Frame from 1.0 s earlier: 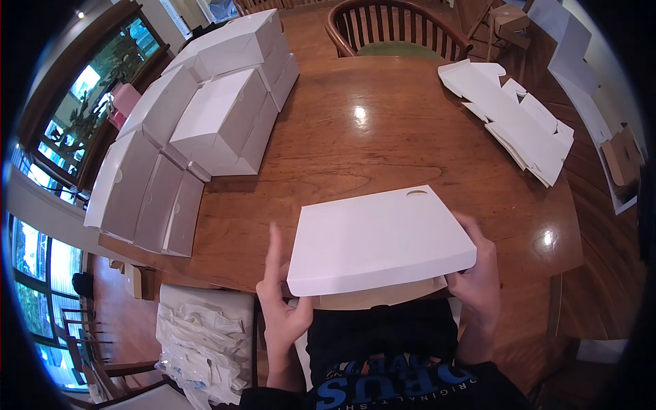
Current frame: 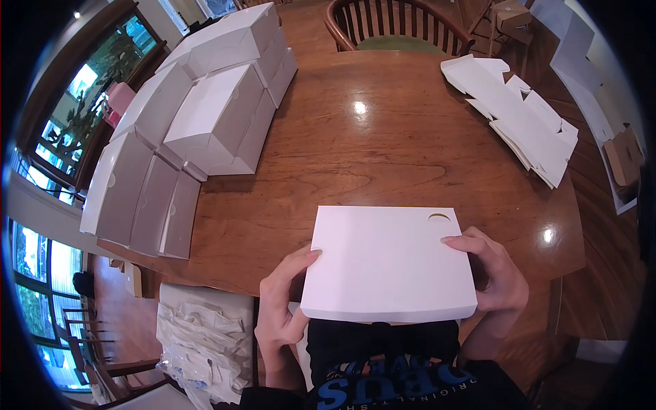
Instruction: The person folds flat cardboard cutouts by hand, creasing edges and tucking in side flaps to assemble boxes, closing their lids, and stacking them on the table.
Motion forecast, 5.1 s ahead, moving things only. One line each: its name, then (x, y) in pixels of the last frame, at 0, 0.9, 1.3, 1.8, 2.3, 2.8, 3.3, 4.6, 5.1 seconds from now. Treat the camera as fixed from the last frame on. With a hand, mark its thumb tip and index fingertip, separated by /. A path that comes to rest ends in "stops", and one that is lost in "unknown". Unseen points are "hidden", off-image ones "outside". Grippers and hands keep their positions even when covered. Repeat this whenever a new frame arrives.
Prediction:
white cardboard box with lid: (388, 262) (387, 262) (387, 257) (390, 238) (393, 228) (391, 230) (387, 232) (385, 228) (377, 245)
left hand: (317, 293)/(313, 250) (353, 328)/(348, 274) (349, 322)/(346, 261) (339, 294)/(351, 255) (368, 276)/(323, 214) (363, 273)/(315, 225) (360, 282)/(318, 230) (352, 276)/(326, 265) (344, 321)/(338, 217)
right hand: (457, 283)/(445, 240) (476, 303)/(443, 253) (441, 315)/(439, 268) (445, 285)/(437, 277) (449, 276)/(441, 267) (449, 275)/(441, 269) (445, 279)/(438, 272) (422, 289)/(429, 272) (439, 294)/(446, 265)

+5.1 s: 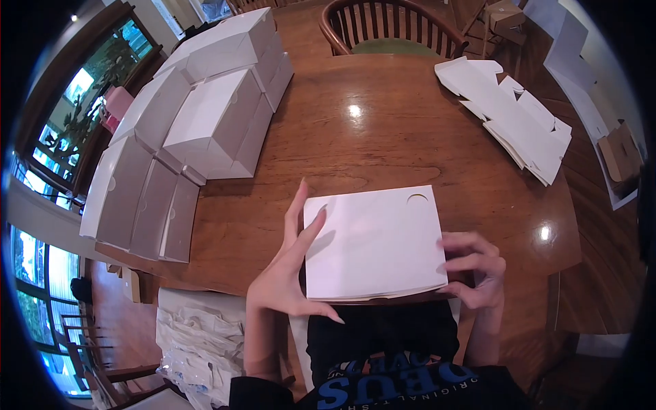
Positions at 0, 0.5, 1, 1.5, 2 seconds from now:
white cardboard box with lid: (375, 244) (384, 257) (387, 256) (381, 247) (383, 248)
left hand: (345, 319)/(338, 218) (347, 318)/(360, 281) (360, 316)/(370, 287) (356, 309)/(365, 285) (350, 299)/(364, 280)
right hand: (437, 291)/(443, 263) (431, 310)/(421, 248) (419, 305)/(415, 255) (408, 294)/(399, 282) (428, 276)/(424, 231)

